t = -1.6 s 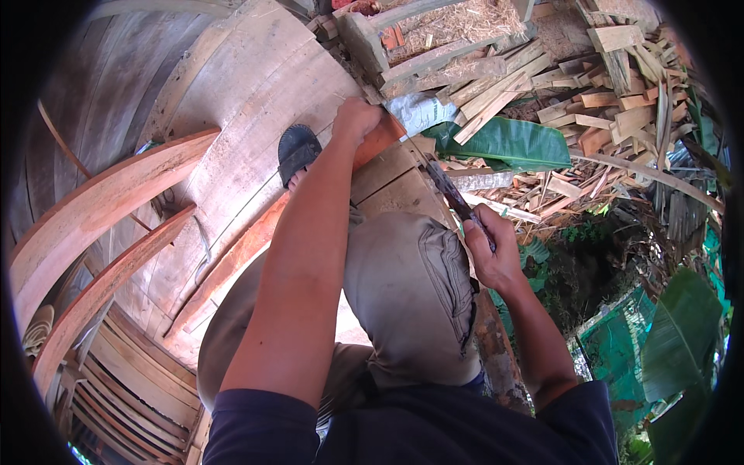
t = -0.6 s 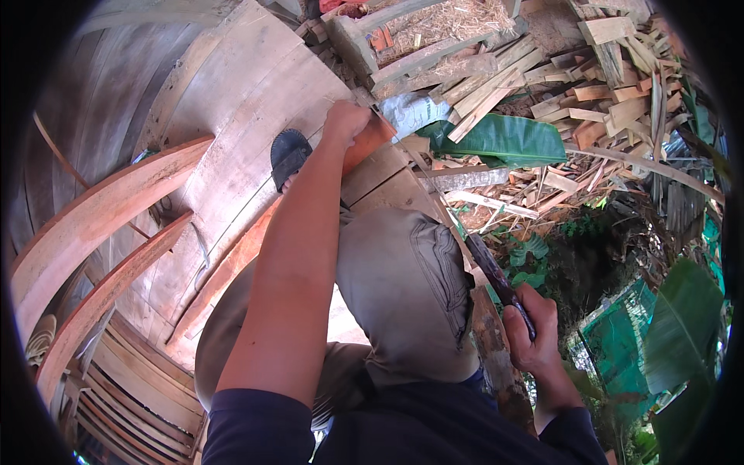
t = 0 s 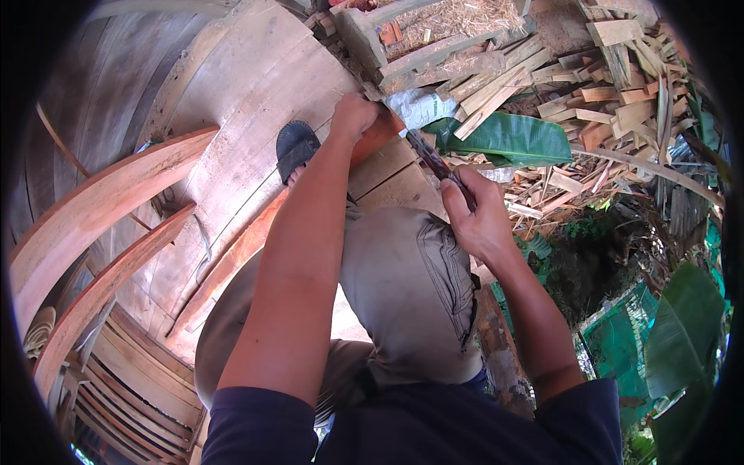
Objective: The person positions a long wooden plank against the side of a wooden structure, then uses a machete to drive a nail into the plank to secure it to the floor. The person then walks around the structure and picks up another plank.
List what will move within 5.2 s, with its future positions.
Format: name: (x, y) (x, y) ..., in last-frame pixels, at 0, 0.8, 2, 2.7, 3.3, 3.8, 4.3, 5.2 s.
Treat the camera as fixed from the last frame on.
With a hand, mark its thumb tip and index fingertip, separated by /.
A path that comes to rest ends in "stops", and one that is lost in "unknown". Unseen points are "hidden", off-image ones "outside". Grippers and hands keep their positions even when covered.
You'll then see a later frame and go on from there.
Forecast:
hand saw with dark red handle: (407, 130) (429, 170) (409, 132) (455, 200) (423, 154) (415, 147) (409, 136) (443, 186)
left hand: (371, 108)/(367, 111) (391, 142)/(371, 121) (385, 135)/(378, 124) (389, 140)/(372, 125) stops
right hand: (445, 185)/(457, 198) (475, 256)/(488, 263) (449, 200)/(460, 211) (498, 284)/(502, 291) (464, 219)/(471, 230) (459, 224)/(468, 233) (452, 200)/(458, 210) (475, 244)/(475, 250)

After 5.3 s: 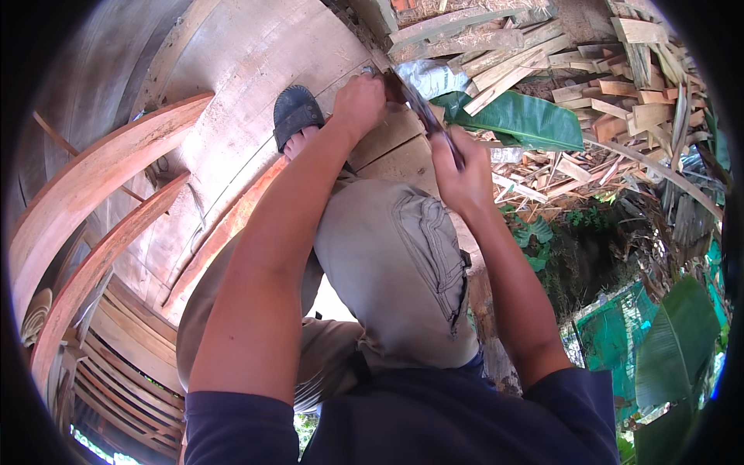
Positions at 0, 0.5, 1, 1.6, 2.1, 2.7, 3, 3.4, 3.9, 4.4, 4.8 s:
hand saw with dark red handle: (401, 81) (399, 80) (397, 76) (428, 131) (429, 142) (458, 192) (395, 73) (398, 76) (400, 75) (411, 105) (414, 102)
right hand: (443, 155)/(449, 165) (445, 152)/(452, 166) (445, 155)/(449, 168) (472, 207)/(473, 214) (475, 219)/(473, 222) (497, 280)/(492, 280) (445, 162)/(449, 178) (448, 159)/(450, 170) (443, 144)/(450, 158) (455, 179)/(462, 191) (460, 175)/(468, 191)

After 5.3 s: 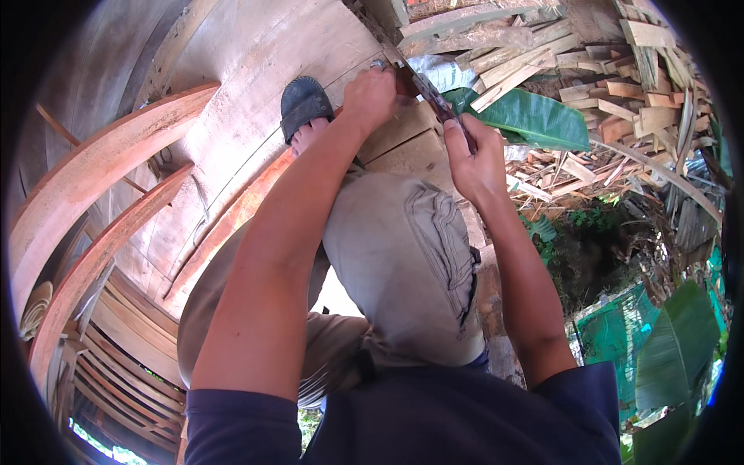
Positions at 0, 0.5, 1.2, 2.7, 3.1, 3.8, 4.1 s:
hand saw with dark red handle: (412, 73) (413, 71) (473, 188) (469, 183) (478, 200) (426, 92) (469, 180)
right hand: (459, 151)/(463, 165) (456, 143)/(459, 153) (506, 267)/(503, 269) (507, 260)/(506, 263) (505, 272)/(507, 280) (465, 169)/(470, 181) (498, 253)/(500, 260)

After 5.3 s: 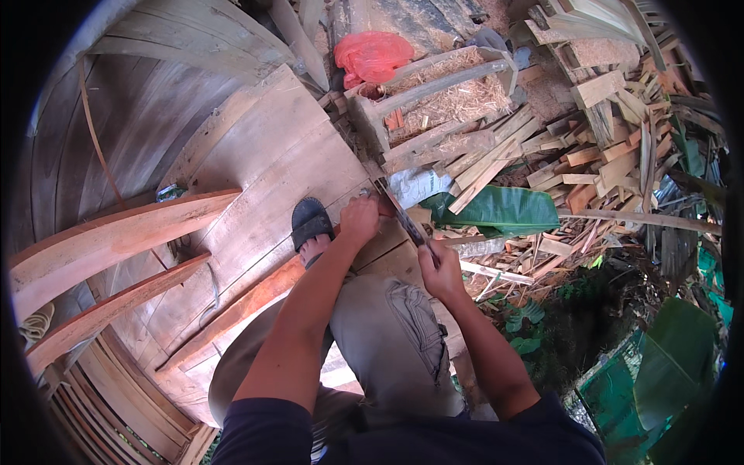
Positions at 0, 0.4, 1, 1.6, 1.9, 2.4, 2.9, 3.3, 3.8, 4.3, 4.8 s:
hand saw with dark red handle: (395, 205) (405, 225) (402, 225) (441, 285) (397, 207) (396, 205) (390, 195) (405, 213) (399, 201) (400, 196) (447, 222)
right hand: (425, 260)/(428, 268) (439, 281)/(441, 286) (438, 282)/(443, 290) (467, 335)/(469, 339) (426, 258)/(430, 266) (425, 254)/(430, 263) (420, 250)/(425, 259) (433, 269)/(438, 276) (427, 256)/(432, 263) (430, 255)/(436, 262) (486, 288)/(493, 295)

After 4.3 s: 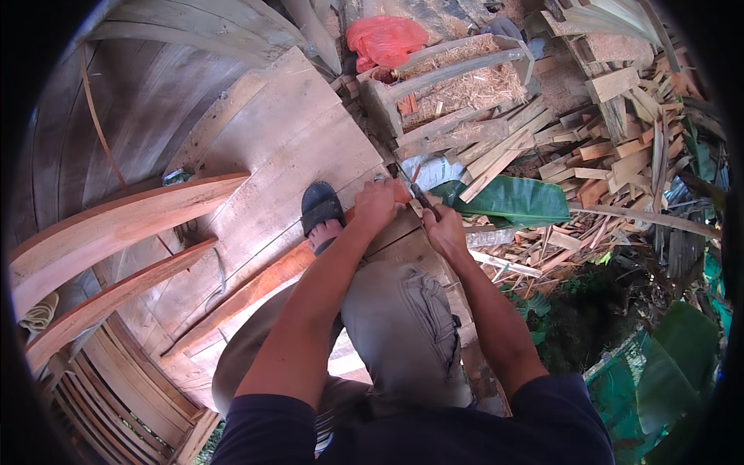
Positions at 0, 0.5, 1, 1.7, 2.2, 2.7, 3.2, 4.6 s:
hand saw with dark red handle: (410, 184) (452, 210) (458, 220) (443, 205) (465, 184) (461, 235) (488, 320) hidden
long reddish wooden plank: (286, 269) (275, 264) (266, 257) (270, 257) (263, 251) (252, 259) stops
left hand: (399, 207)/(388, 186) (394, 209)/(380, 183) (389, 206)/(376, 184) (305, 258)/(294, 230) (284, 241)/(272, 218) (250, 329)/(239, 307) (198, 405)/(196, 378) unknown
right hand: (440, 244)/(446, 252) (498, 280)/(504, 287) (499, 287)/(503, 289) (492, 265)/(500, 269) (508, 248)/(517, 257) (508, 348)/(522, 348) (486, 462)/(510, 440) unknown

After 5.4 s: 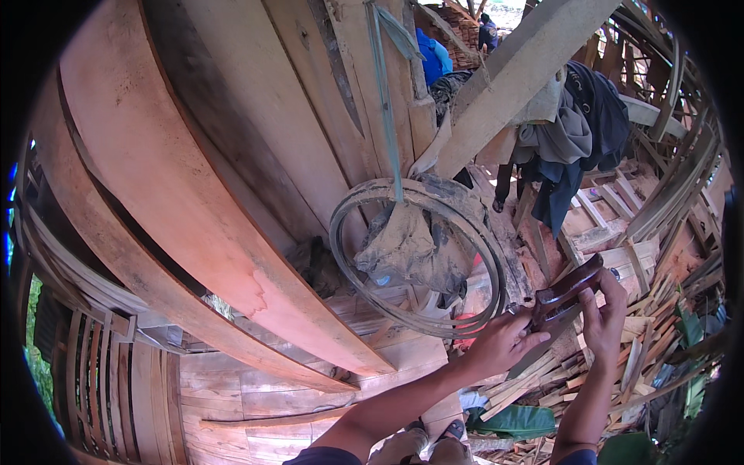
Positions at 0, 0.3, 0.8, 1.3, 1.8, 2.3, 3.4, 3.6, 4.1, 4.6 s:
hand saw with dark red handle: (546, 331) (574, 256) (483, 248) (472, 238) (416, 216) stops
bundle of looped rubber belts: (416, 258) (415, 259) (384, 288) (397, 273) (403, 258) (399, 268) stops
left hand: (539, 337)/(534, 311) (488, 270)/(478, 228) (412, 325)/(426, 287) (451, 295)/(457, 253) (469, 269)/(471, 230) (411, 425)/(405, 409) (355, 455)/(349, 451) (353, 457)/(351, 454) outside (360, 454)/(360, 453)
right hand: (583, 286)/(589, 283) (588, 192)/(589, 177) (457, 172)/(463, 163) (449, 170)/(458, 162) (527, 281)/(532, 264) outside (503, 464)/outside (501, 450)/(500, 452) (497, 444)/(498, 443) (494, 462)/(494, 460)

